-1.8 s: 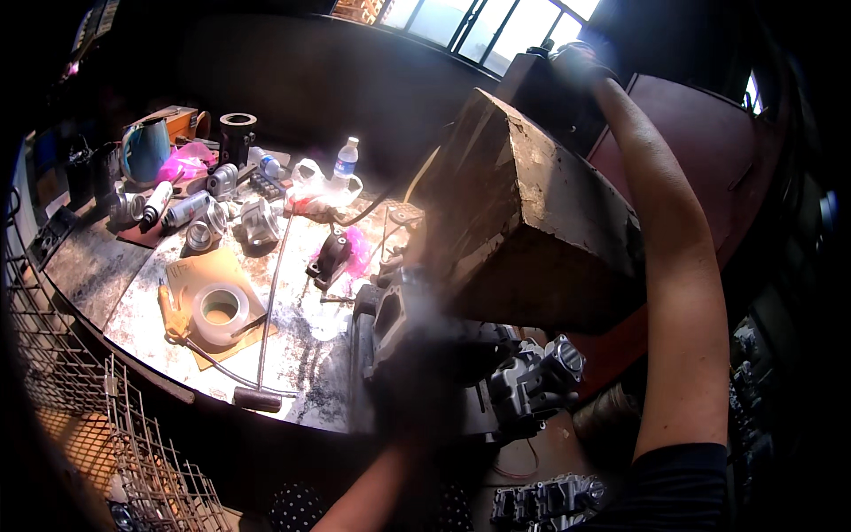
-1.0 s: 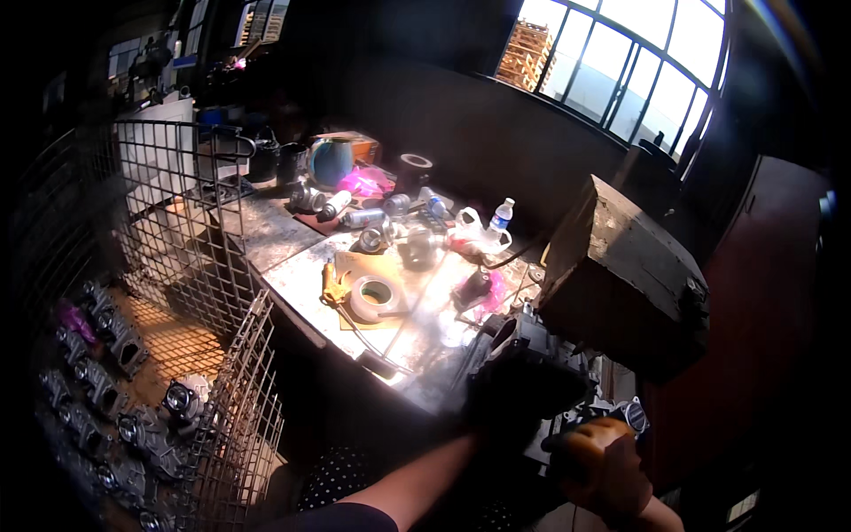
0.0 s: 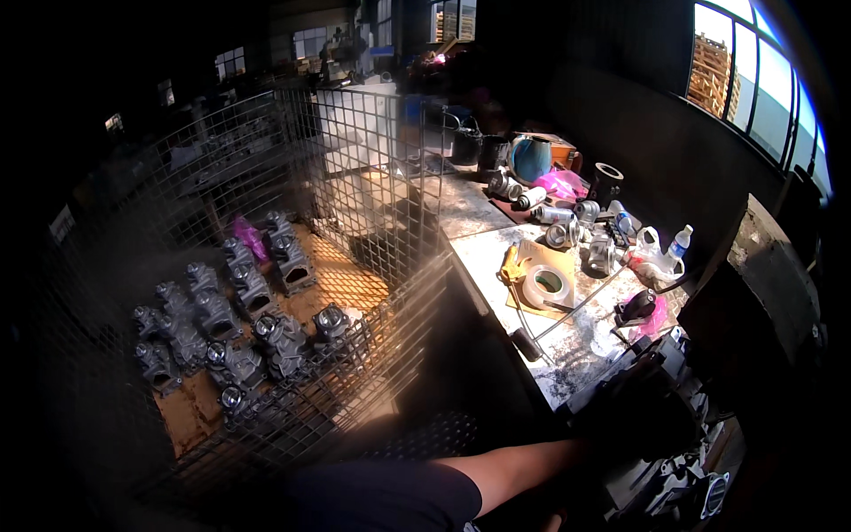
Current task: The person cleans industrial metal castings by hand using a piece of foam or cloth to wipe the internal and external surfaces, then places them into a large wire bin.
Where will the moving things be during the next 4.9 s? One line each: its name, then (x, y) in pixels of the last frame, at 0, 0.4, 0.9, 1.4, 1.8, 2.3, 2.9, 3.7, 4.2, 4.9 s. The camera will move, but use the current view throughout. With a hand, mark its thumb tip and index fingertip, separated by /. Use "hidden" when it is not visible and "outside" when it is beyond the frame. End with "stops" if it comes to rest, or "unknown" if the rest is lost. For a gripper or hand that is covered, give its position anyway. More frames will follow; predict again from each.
silver aluminium housing casting: (645, 399) (656, 415) (644, 407) (647, 406) (645, 403) (653, 406) (644, 402) stops
left hand: (651, 423)/(662, 402) (652, 437)/(664, 417) (624, 438)/(638, 419) (624, 429)/(640, 415) (618, 430)/(639, 411) (623, 404)/(653, 410) (613, 431)/(636, 412) (623, 431)/(644, 416) (619, 431)/(637, 414) (619, 431)/(632, 411)
right hand: (544, 484)/(558, 477) (543, 494)/(561, 488) (517, 481)/(532, 479) (526, 482)/(537, 480) (520, 483)/(530, 481) (520, 481)/(533, 476) (518, 481)/(530, 477) (522, 480)/(532, 478) (621, 488)/(643, 479) (629, 461)/(634, 466)

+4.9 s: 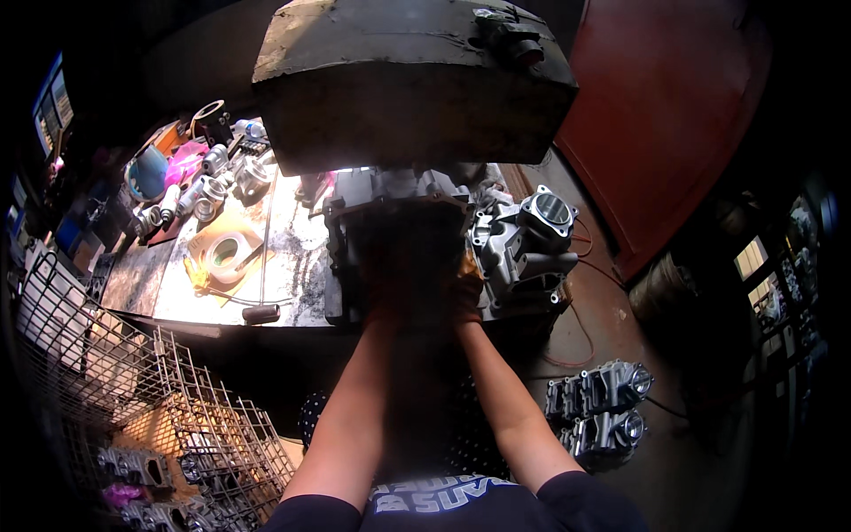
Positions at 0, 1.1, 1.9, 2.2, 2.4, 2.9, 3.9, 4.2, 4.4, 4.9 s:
silver aluminium housing casting: (402, 229) (403, 228) (404, 228) (402, 227) (404, 225) (406, 221) (617, 460) (639, 490) (610, 503) (578, 499)
left hand: (406, 265)/(395, 243) (401, 267)/(398, 240) (403, 266)/(400, 239) (404, 266)/(401, 240) (406, 266)/(401, 239) (387, 259)/(366, 232) (576, 488)/(605, 435) (581, 525)/(618, 521) (563, 470)/(596, 456) (240, 346)/(237, 312)
right hand: (446, 267)/(456, 265) (450, 268)/(456, 264) (452, 265)/(456, 265) (451, 267)/(456, 266) (450, 267)/(456, 266) (447, 271)/(458, 267) (679, 390)/(669, 369) (686, 481)/(688, 461) (637, 498)/(643, 487) (612, 495)/(605, 495)

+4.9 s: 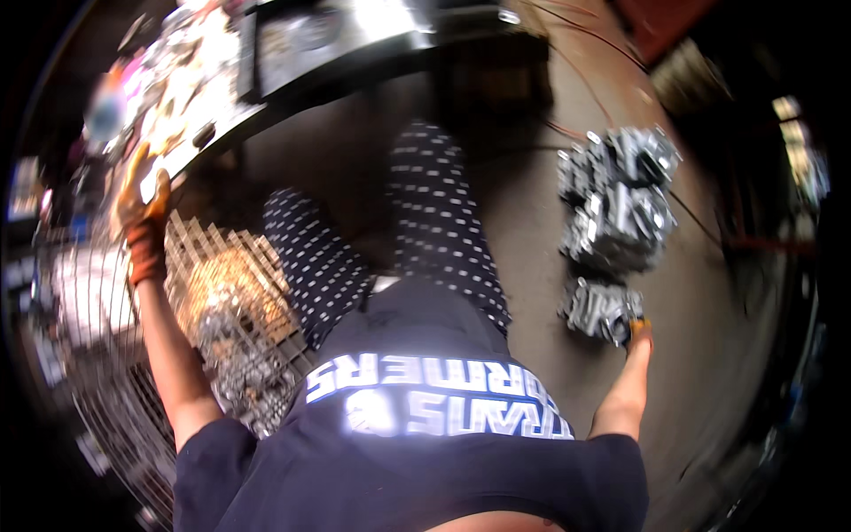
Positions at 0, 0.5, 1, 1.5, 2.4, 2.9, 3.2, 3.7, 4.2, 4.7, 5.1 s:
silver aluminium housing casting: (233, 332) (233, 332) (226, 321) (186, 342) (252, 77) outside outside outside (299, 3) stops
left hand: (160, 171)/(148, 144) (156, 371)/(145, 368) (233, 314)/(212, 312) (160, 349)/(138, 347) (107, 85)/(103, 72) (207, 41)/(228, 24) (233, 31)/(234, 19) (241, 17)/(240, 2) (259, 22)/(241, 8) (255, 19)/(251, 21) (270, 7)/outside
right hand: (640, 314)/(633, 311) (622, 230)/(626, 224) (611, 219)/(617, 211) (573, 167)/(577, 163) (312, 91)/(318, 66) outside outside outside outside unknown

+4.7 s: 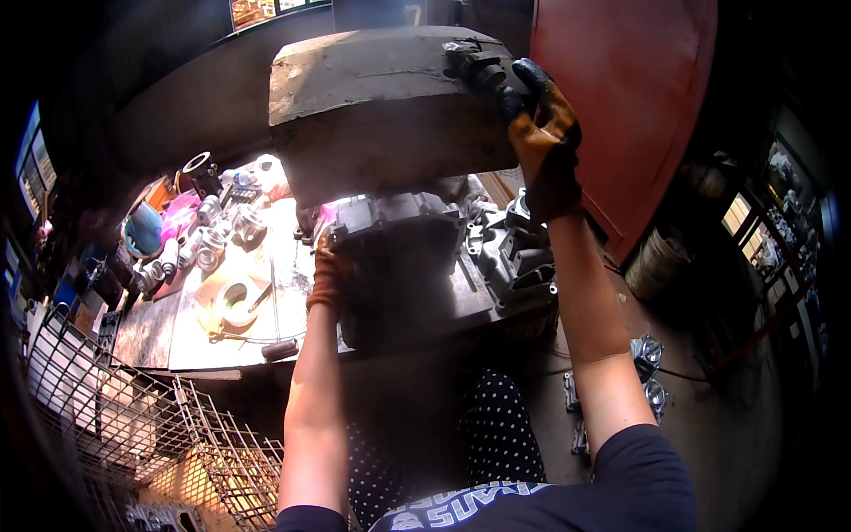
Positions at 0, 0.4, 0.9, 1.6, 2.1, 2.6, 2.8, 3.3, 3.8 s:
left hand: (345, 242)/(341, 242) (368, 240)/(351, 220) (431, 287)/(416, 256) (412, 287)/(406, 260) (413, 287)/(408, 259) (397, 288)/(403, 260) (395, 290)/(398, 264) (397, 289)/(399, 263) (410, 288)/(407, 259)
right hand: (521, 97)/(523, 71) (525, 102)/(534, 77) (435, 382)/(431, 368) (442, 377)/(437, 364) stops

